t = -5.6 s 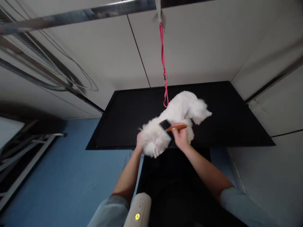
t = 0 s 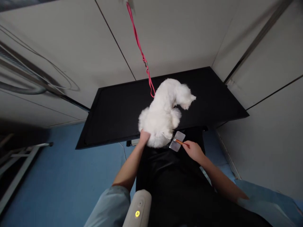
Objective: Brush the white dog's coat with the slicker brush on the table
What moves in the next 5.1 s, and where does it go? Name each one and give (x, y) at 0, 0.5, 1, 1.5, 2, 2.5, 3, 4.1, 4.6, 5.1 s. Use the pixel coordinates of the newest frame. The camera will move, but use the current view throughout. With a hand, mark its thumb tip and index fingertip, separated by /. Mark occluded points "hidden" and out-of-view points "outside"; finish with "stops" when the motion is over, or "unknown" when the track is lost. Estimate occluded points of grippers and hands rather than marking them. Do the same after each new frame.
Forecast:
slicker brush with wooden handle: (179, 142) (158, 142) (161, 156) (157, 159) (161, 140) (156, 163) (162, 124) (171, 151) (169, 134) (179, 115)
small fluffy white dog: (164, 112) (164, 107) (164, 110) (164, 112) (164, 111) (163, 112) (163, 110) (164, 117) (165, 117) (166, 119)
right hand: (180, 142)/(178, 144) (154, 157)/(157, 158) (154, 158)/(157, 160) (155, 164)/(158, 164) (156, 149)/(159, 150) (156, 156)/(159, 160) (157, 138)/(158, 141) (165, 163)/(165, 155) (170, 127)/(171, 126) (175, 121)/(176, 120)

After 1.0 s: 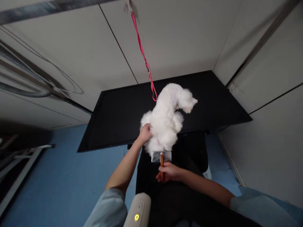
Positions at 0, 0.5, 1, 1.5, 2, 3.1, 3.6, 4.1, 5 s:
slicker brush with wooden handle: (162, 160) (159, 164) (162, 144) (157, 168) (164, 128) (172, 156) (171, 138) (181, 119) (192, 126)
small fluffy white dog: (165, 113) (165, 116) (166, 114) (165, 116) (165, 113) (166, 120) (166, 121) (167, 123) (168, 123)
right hand: (155, 163)/(158, 165) (156, 169)/(159, 169) (157, 154)/(160, 155) (157, 161)/(160, 165) (159, 142)/(160, 145) (167, 168)/(166, 160) (172, 131)/(173, 130) (177, 125)/(178, 124) (189, 130)/(190, 128)

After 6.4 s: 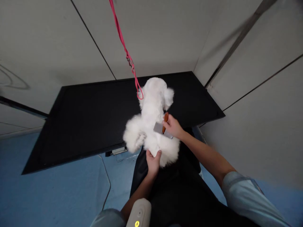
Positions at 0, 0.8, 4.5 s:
slicker brush with wooden handle: (164, 127) (160, 141) (152, 112)
small fluffy white dog: (152, 121) (152, 118) (135, 99)
left hand: (160, 150)/(154, 148) (152, 144)/(152, 144) unknown
right hand: (162, 126)/(162, 124) (161, 128)/(162, 125) (129, 84)/(138, 94)

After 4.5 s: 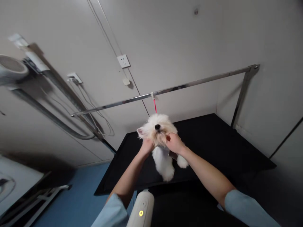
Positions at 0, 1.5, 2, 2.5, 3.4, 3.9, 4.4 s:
slicker brush with wooden handle: (172, 154) hidden (162, 158) (166, 163) (154, 140) (158, 137) (161, 136)

